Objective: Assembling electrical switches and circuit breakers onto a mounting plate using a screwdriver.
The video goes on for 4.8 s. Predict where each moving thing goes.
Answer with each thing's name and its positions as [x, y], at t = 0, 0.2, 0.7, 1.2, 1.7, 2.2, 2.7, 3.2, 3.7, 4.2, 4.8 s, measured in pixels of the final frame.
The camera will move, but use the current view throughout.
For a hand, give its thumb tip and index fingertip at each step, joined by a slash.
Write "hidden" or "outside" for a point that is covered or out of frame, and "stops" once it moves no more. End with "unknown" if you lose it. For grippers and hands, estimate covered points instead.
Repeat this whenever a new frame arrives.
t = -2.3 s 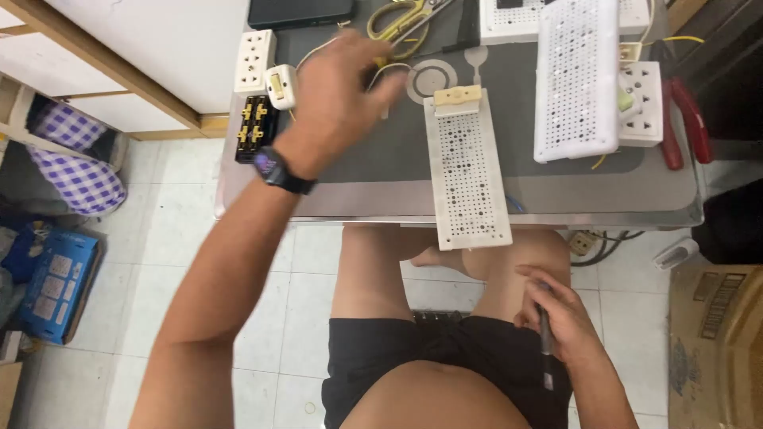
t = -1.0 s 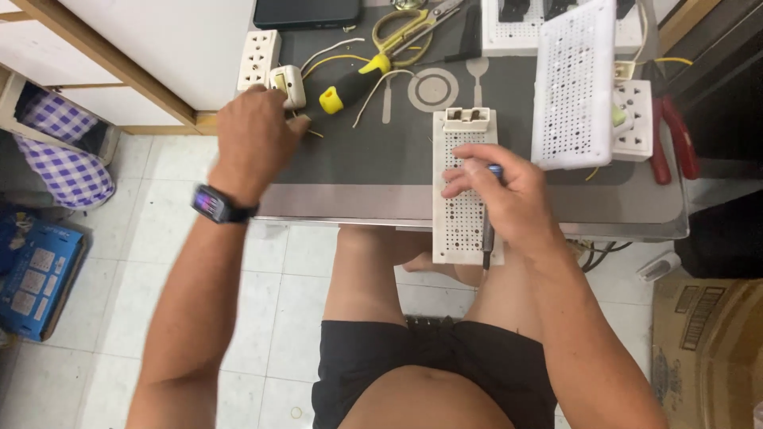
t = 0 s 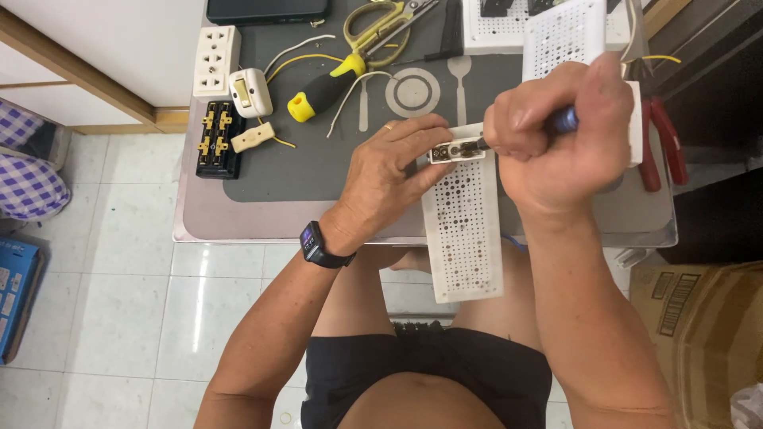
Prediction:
slim dark screwdriver with blue cap: [527, 132] [522, 135] [482, 125] [455, 118] [460, 112] [464, 105] [464, 99] [457, 106] [456, 106] [456, 124] [456, 125]
narrow cream perforated mounting plate: [461, 214] [463, 216] [465, 231] stops
left hand: [452, 163]/[451, 136] [452, 163]/[450, 137] [452, 165]/[458, 142] [447, 165]/[446, 145] [447, 163]/[441, 145] [447, 162]/[439, 148] [448, 165]/[439, 145] [447, 163]/[442, 148] [443, 165]/[437, 148] [440, 167]/[434, 157] [443, 167]/[438, 146]
right hand: [599, 71]/[529, 126] [575, 80]/[517, 127] [450, 88]/[414, 82] [460, 76]/[456, 73] [453, 97]/[441, 85] [465, 106]/[437, 88] [448, 87]/[440, 80] [455, 98]/[428, 84] [438, 82]/[454, 83] [465, 100]/[444, 77] [451, 89]/[443, 78]

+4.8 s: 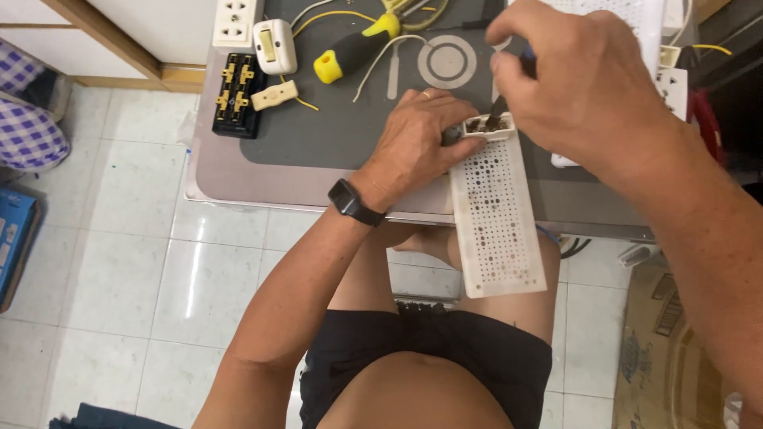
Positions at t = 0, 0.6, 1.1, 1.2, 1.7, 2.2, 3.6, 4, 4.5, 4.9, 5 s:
slim dark screwdriver with blue cap: [507, 93] [518, 75] [525, 85] [526, 87] [519, 73] [515, 68] [534, 72] [557, 85] [624, 285] [547, 330] [523, 332]
narrow cream perforated mounting plate: [496, 207] [497, 209] [497, 211] [499, 213] [496, 208] [492, 201] [489, 198] [492, 191] [481, 190] [486, 197] [480, 203]
white fuse holder base with wires: [488, 126] [485, 127] [484, 131] [485, 133] [478, 122] [472, 115] [469, 116] [475, 110] [469, 98] [473, 97] [481, 104]
left hand: [481, 141]/[477, 118] [486, 140]/[485, 121] [491, 147]/[489, 118] [492, 147]/[490, 117] [488, 137]/[492, 108] [488, 128]/[492, 97] [482, 128]/[485, 99] [469, 127]/[494, 93] [477, 115]/[478, 90] [481, 115]/[480, 88] [488, 123]/[493, 93]
right hand: [508, 53]/[500, 40] [487, 65]/[487, 26] [521, 70]/[509, 64] [529, 93]/[501, 47] [498, 54]/[506, 46] [506, 62]/[494, 17] [525, 47]/[523, 18] [541, 76]/[542, 22] [648, 215]/[639, 200] [508, 262]/[494, 252] [489, 256]/[471, 257]

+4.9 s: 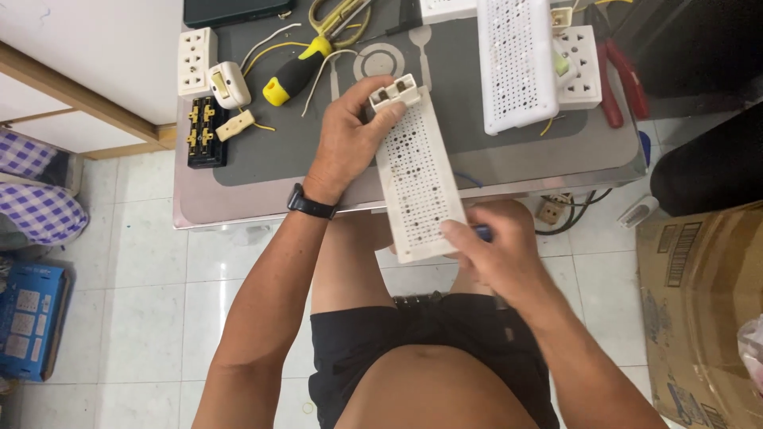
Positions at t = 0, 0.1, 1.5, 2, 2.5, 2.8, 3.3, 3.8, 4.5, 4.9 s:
slim dark screwdriver with blue cap: [494, 284] [471, 289] [478, 291] [460, 285] [490, 279] [482, 280] [446, 280] [472, 305] [428, 313] [416, 315]
narrow cream perforated mounting plate: [418, 176] [414, 184] [389, 190] [374, 190] [437, 182] [429, 182] [383, 180] [401, 141] [373, 154] [204, 102]
white fuse holder base with wires: [395, 94] [402, 97] outside outside outside [230, 63] [244, 67] stops
left hand: [399, 107]/[395, 85] [407, 112]/[404, 86] outside outside [226, 10]/outside [198, 67]/[230, 50] [252, 139]/[257, 108] [419, 224]/[405, 169] [400, 200]/[380, 154] [255, 150]/[206, 105]
right hand: [444, 228]/[439, 224] [425, 226]/[416, 232] [429, 229]/[420, 230] [417, 229]/[414, 231] [465, 222]/[454, 231] [454, 222]/[444, 229] [419, 224]/[404, 218] [441, 241]/[424, 242] [396, 278]/[388, 282] [379, 300]/[378, 305]

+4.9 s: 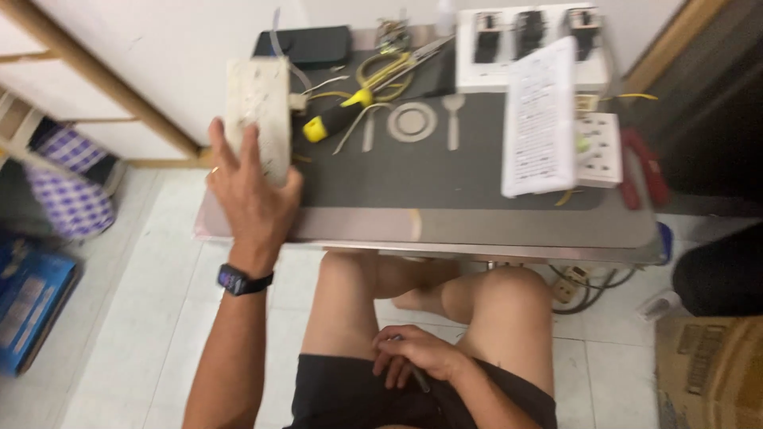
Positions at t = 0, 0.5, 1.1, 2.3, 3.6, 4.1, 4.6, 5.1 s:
slim dark screwdriver with blue cap: [414, 369] [446, 335] [439, 326] [431, 330] [424, 334] [431, 324] [456, 365] [407, 297]
narrow cream perforated mounting plate: [259, 123] [268, 134] [262, 153] stops
white board with three circuit breakers: [529, 45] [529, 45] [529, 45] [528, 46] hidden [415, 146] [410, 188] [407, 187]
left hand: [290, 175]/[257, 128] [324, 182]/[306, 158] [577, 143]/[523, 99] [493, 75]/[500, 20] unknown
right hand: [378, 345]/[375, 351] [444, 283]/[436, 286] [447, 284]/[438, 286] [426, 291]/[422, 294] [416, 293]/[413, 297] [432, 287]/[430, 293] [475, 313]/[464, 311] [519, 205]/[506, 175]

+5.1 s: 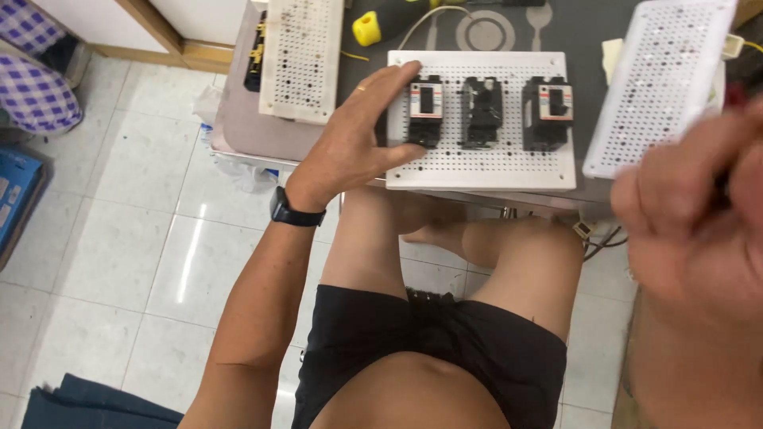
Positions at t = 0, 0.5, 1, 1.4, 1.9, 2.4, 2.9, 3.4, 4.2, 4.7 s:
slim dark screwdriver with blue cap: [476, 245] [442, 106] [423, 104] [429, 108] [441, 106] hidden hidden [440, 80] [444, 75] [448, 86]
right hand: [752, 161]/[730, 119] [468, 10]/[438, 13] [442, 7]/[414, 46] [431, 6]/[436, 78] [445, 10]/[429, 66] [417, 8]/[420, 72] unknown

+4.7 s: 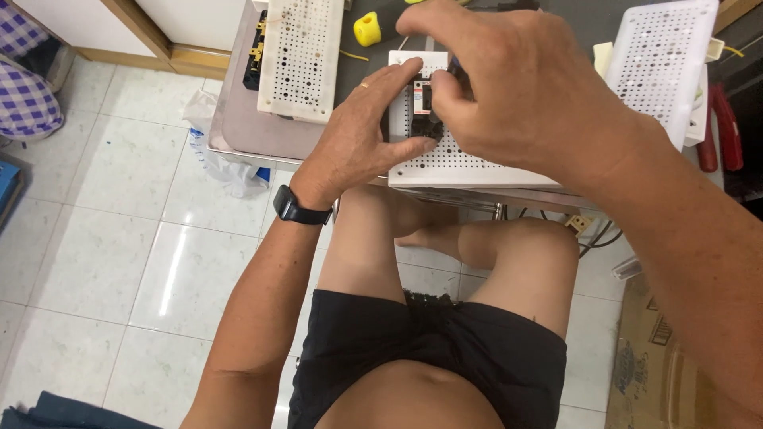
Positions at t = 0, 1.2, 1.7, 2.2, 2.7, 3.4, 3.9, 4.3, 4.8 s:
slim dark screwdriver with blue cap: [460, 81] [457, 76] [452, 74] [466, 85] [495, 53] [481, 25] [442, 43] [426, 37] [440, 26]
white board with three circuit breakers: [482, 122] [481, 122] [482, 120] [486, 121] [486, 118] [487, 90] [469, 99] [468, 115] [474, 118]
left hand: [433, 145]/[417, 62] [431, 150]/[417, 63] [429, 151]/[419, 64] [431, 151]/[424, 64] [430, 148]/[423, 61] [430, 146]/[417, 64] [425, 151]/[410, 70] [425, 159]/[410, 74] [423, 157]/[407, 55]
right hand: [462, 75]/[412, 30] [449, 67]/[420, 46] [402, 73]/[421, 40] [441, 88]/[415, 44] [507, 15]/outside [482, 0]/outside [408, 28]/[455, 42] [429, 5]/outside [428, 8]/outside

